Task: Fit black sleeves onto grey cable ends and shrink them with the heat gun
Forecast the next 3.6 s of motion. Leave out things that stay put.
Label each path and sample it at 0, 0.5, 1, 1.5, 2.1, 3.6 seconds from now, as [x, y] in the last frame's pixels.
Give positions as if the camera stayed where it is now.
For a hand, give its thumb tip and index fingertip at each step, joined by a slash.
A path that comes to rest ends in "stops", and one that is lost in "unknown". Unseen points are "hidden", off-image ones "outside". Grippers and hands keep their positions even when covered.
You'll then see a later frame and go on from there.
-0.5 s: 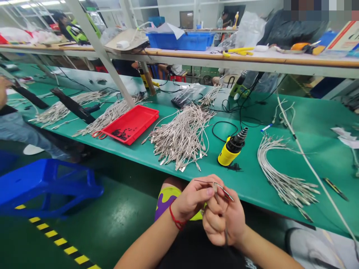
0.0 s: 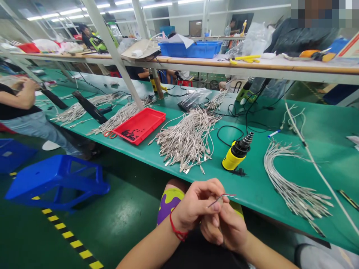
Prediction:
grey cable with metal plug: [217, 213] [218, 207] [215, 209] [213, 212] [216, 207] [203, 205]
left hand: [222, 206]/[224, 202] [219, 200]/[220, 198] [214, 200]/[215, 201] [211, 196]/[212, 198] [211, 195]/[211, 198] [198, 185]/[197, 185]
right hand: [220, 204]/[216, 223] [220, 205]/[215, 223] [216, 209]/[212, 226] [216, 213]/[211, 233] [217, 210]/[225, 225] [207, 204]/[206, 220]

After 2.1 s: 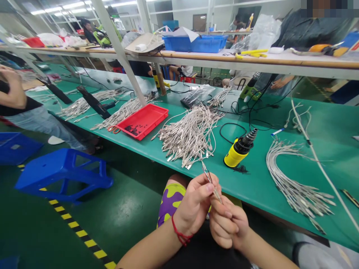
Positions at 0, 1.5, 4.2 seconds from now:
grey cable with metal plug: [219, 199] [207, 197] [175, 136]
left hand: [215, 187]/[214, 189] [202, 177]/[201, 177] [166, 152]/[169, 150]
right hand: [220, 202]/[227, 216] [210, 196]/[209, 211] [182, 106]/[189, 103]

